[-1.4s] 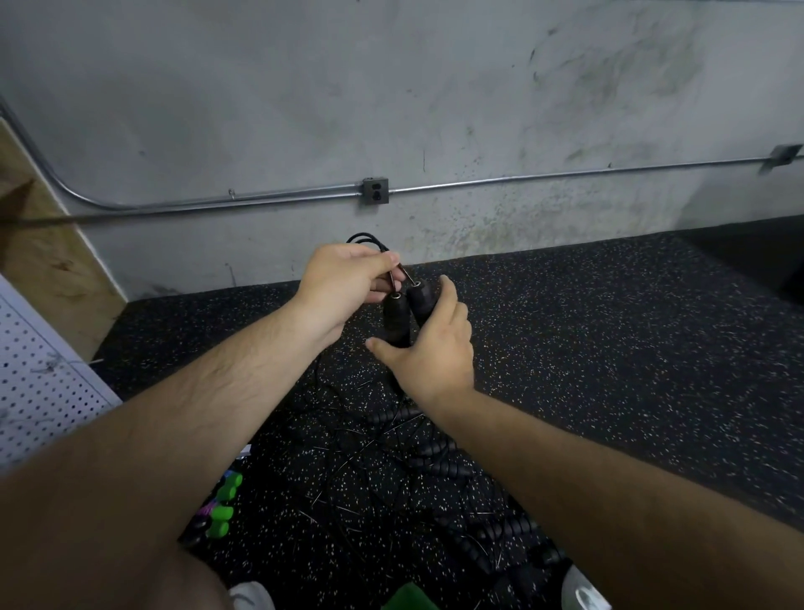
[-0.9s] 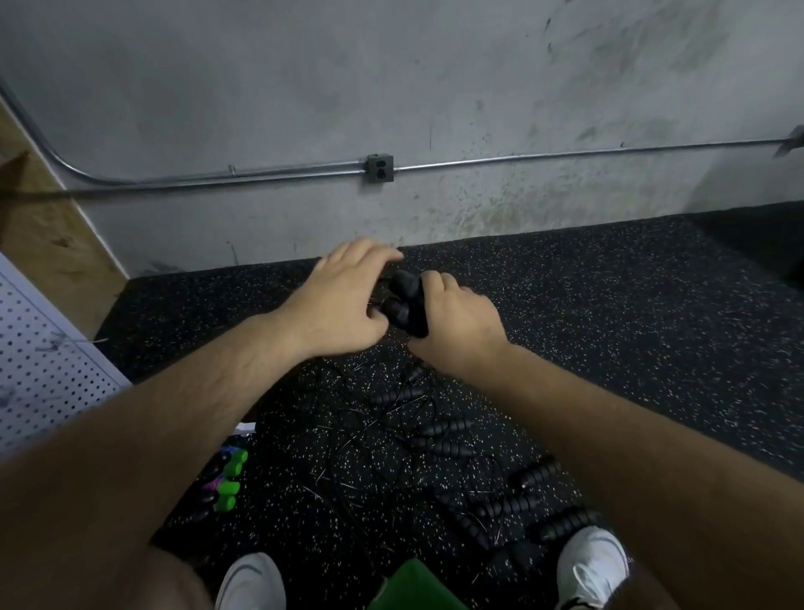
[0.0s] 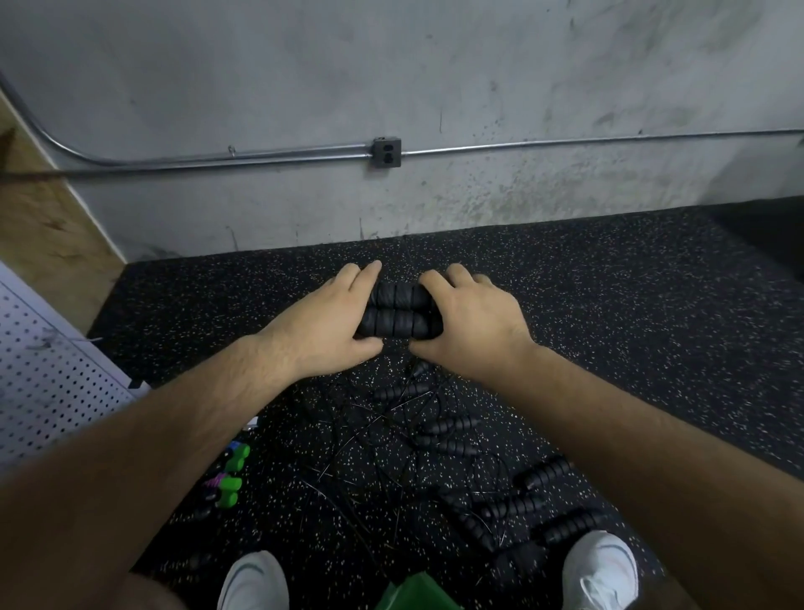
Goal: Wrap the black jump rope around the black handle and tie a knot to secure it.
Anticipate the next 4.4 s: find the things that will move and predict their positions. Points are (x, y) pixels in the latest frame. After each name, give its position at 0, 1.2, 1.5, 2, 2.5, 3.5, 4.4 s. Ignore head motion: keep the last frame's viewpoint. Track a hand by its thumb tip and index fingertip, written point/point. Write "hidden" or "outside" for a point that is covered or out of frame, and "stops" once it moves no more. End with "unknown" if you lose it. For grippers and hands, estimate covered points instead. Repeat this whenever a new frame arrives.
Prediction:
black jump rope with foam handles: (398, 311) (374, 258) (345, 250) (349, 292) (380, 300) (391, 322) (381, 260)
left hand: (379, 333)/(379, 252) (366, 281)/(380, 238) (332, 272)/(345, 230) (333, 312)/(357, 267) (367, 327)/(389, 286) (381, 347)/(392, 284) (369, 291)/(364, 227)
right hand: (413, 339)/(425, 288) (268, 348)/(286, 308) (260, 333)/(263, 348) (391, 313)/(384, 324) (408, 299)/(425, 308) (441, 283)/(432, 290) (403, 332)/(408, 356)

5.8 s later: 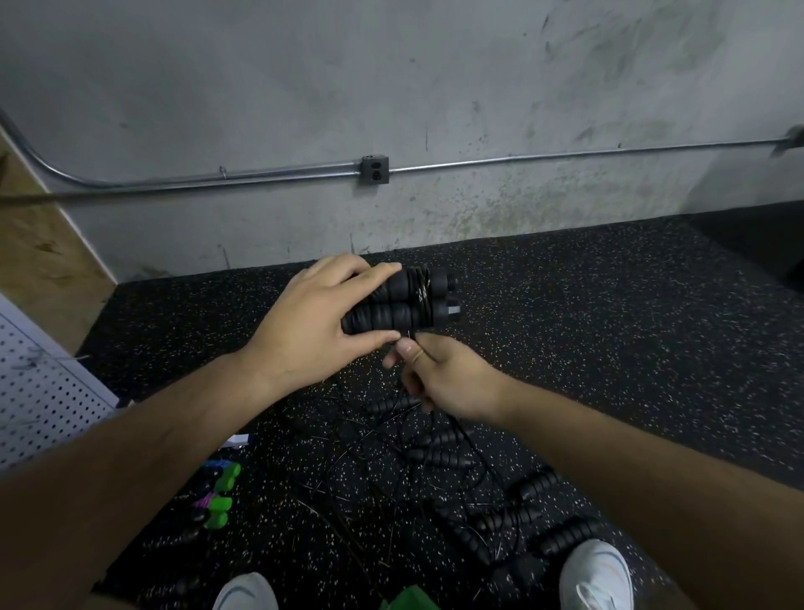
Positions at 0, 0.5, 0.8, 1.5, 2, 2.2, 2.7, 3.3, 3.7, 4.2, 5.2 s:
black jump rope with foam handles: (396, 302) (375, 299) (394, 326) (420, 302) (377, 282) (381, 296) (439, 362) (403, 279) (386, 300) (429, 373) (392, 295)
left hand: (392, 333)/(392, 263) (369, 327)/(376, 265) (383, 351)/(404, 292) (410, 337)/(409, 259) (364, 313)/(368, 249) (368, 322)/(379, 259) (418, 389)/(438, 324) (390, 314)/(381, 246) (365, 325)/(373, 263) (403, 391)/(428, 336) (365, 321)/(370, 258)
right hand: (400, 339)/(393, 368) (415, 358)/(437, 385) (432, 291)/(433, 298) (425, 327)/(428, 354) (395, 354)/(420, 382) (414, 350)/(438, 380) (460, 289)/(455, 297) (397, 342)/(395, 368) (393, 376)/(418, 407) (464, 270)/(458, 273) (383, 378)/(390, 416)

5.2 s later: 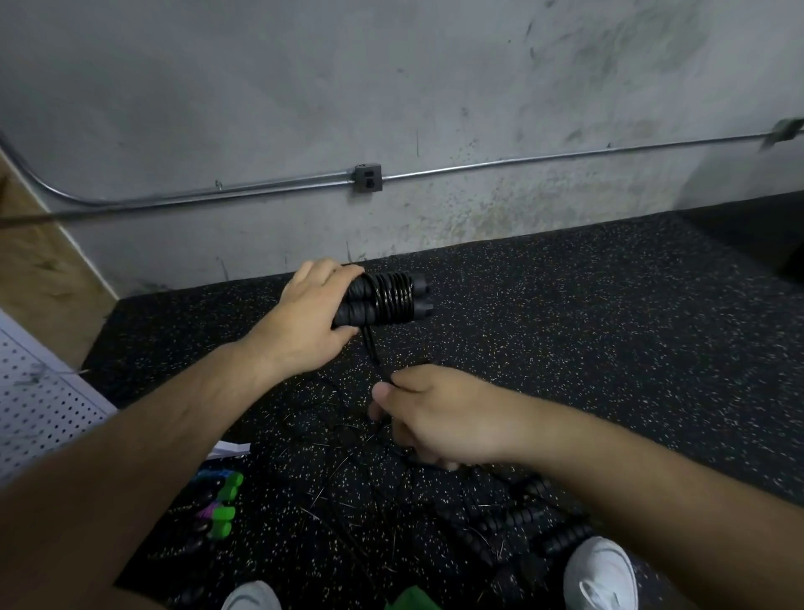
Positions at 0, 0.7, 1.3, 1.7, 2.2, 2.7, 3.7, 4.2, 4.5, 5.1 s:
black jump rope with foam handles: (381, 299) (462, 378) (411, 319) (393, 314) (420, 351) (463, 297) (380, 246) (393, 246) (361, 225) (360, 227)
left hand: (356, 326)/(359, 264) (430, 404)/(443, 320) (378, 342)/(388, 270) (360, 336)/(370, 270) (378, 361)/(407, 306) (432, 337)/(411, 255) (388, 289)/(354, 247) (402, 284)/(392, 215) (358, 255)/(351, 190) (355, 252)/(348, 190)
right hand: (372, 379)/(380, 417) (453, 285)/(453, 291) (387, 357)/(379, 383) (361, 412)/(385, 450) (430, 281)/(422, 287) (432, 325)/(431, 354) (389, 275)/(404, 213) (426, 243)/(425, 190) (443, 270)/(425, 230) (448, 288)/(428, 251)

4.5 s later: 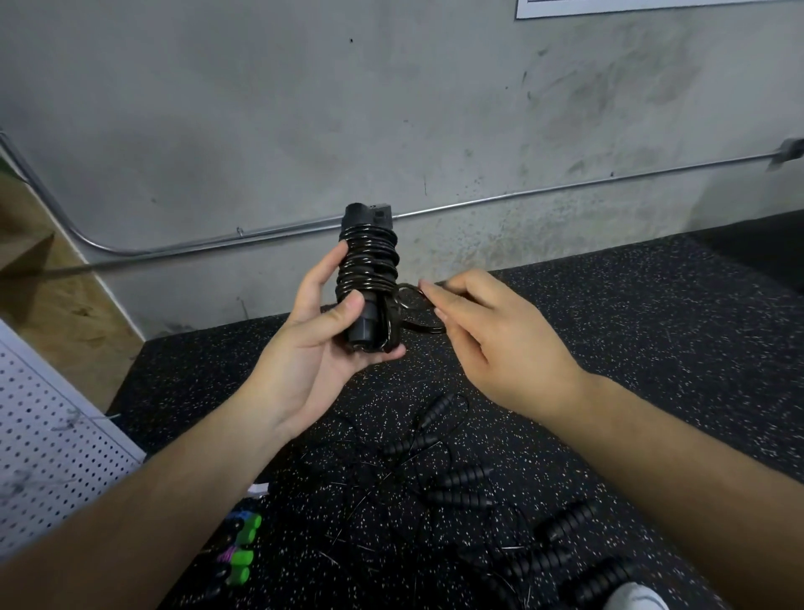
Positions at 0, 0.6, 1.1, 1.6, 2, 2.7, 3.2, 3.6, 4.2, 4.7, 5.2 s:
black jump rope with foam handles: (369, 277) (369, 279) (369, 282) (366, 277) (380, 288) (395, 301) (394, 297) (384, 295) (397, 295) (412, 300) (414, 307)
left hand: (367, 305)/(359, 246) (365, 303)/(358, 246) (368, 307)/(358, 251) (369, 306)/(360, 248) (378, 315)/(371, 259) (402, 331)/(392, 271) (391, 320)/(385, 261) (387, 317)/(376, 261) (400, 316)/(392, 264) (410, 324)/(408, 273) (420, 339)/(417, 281)
right hand: (448, 315)/(429, 278) (454, 331)/(433, 296) (439, 342)/(424, 309) (444, 336)/(430, 299) (432, 351)/(415, 328) (430, 345)/(423, 349) (430, 341)/(422, 346) (398, 344)/(404, 363) (413, 339)/(406, 328) (424, 345)/(418, 339) (425, 355)/(422, 353)

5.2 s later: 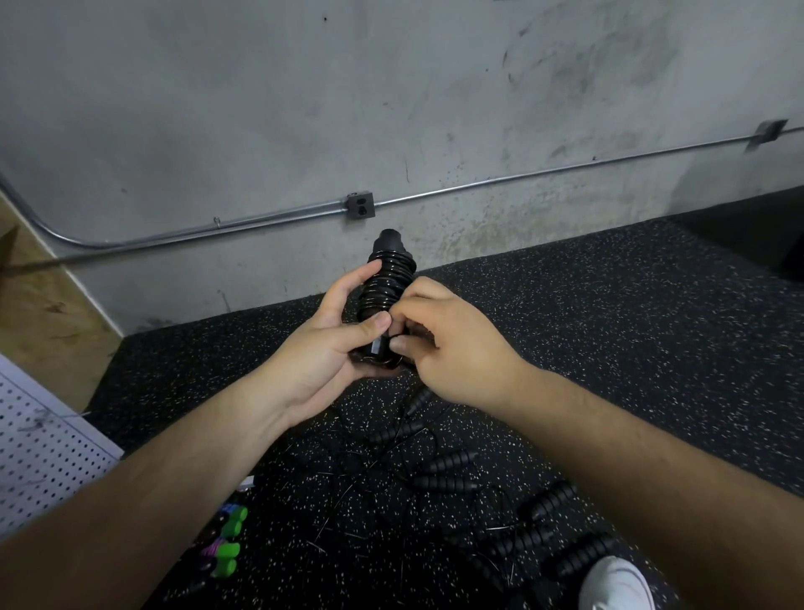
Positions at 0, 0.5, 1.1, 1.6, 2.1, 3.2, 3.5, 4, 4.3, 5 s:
black jump rope with foam handles: (386, 293) (391, 316) (402, 331) (423, 359) (420, 348) (197, 408) (167, 515) outside outside (175, 595)
left hand: (391, 324)/(388, 266) (377, 317)/(388, 279) (394, 347)/(391, 304) (406, 394)/(413, 328) (381, 378)/(381, 319) (193, 437)/(160, 379) (165, 531)/(141, 488) outside outside (371, 540)/(372, 505)
right hand: (398, 341)/(394, 339) (392, 321)/(393, 317) (406, 292)/(409, 296) (419, 291)/(421, 298) (409, 290)/(407, 287) (215, 434)/(202, 382) (188, 529)/(187, 478) outside outside (377, 547)/(379, 520)

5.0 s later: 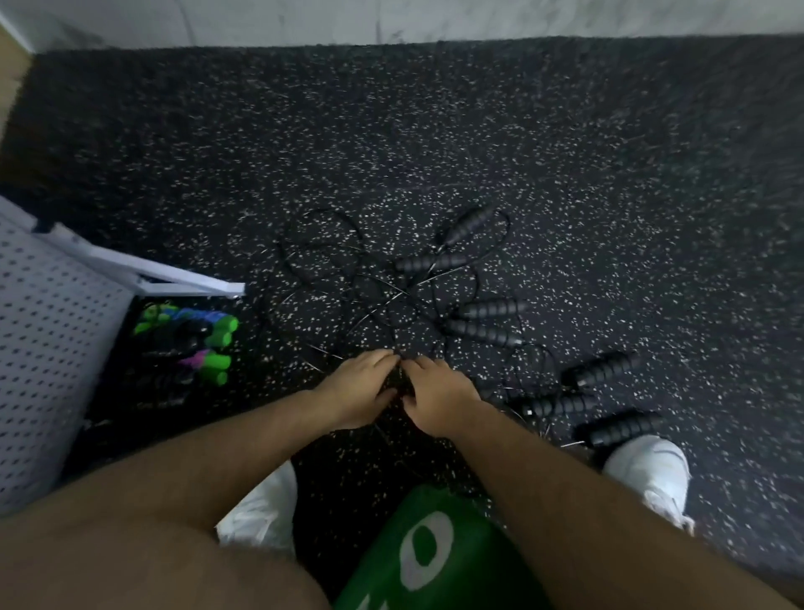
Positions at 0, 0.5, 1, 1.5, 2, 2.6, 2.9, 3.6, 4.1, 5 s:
black jump rope with foam handles: (481, 332) (481, 333) (484, 345) (480, 343) (506, 263) (623, 247) (622, 278) (591, 166) (634, 171) (586, 199)
left hand: (397, 385)/(400, 346) (410, 368)/(408, 368) (419, 358)/(424, 341) (414, 347)/(418, 349) (442, 226)/(420, 238) outside outside/(526, 77) (590, 186)/(588, 183) outside unknown
right hand: (405, 394)/(406, 363) (425, 390)/(426, 367) (434, 391)/(433, 382) (460, 366)/(462, 342) (567, 193)/(558, 215) unknown

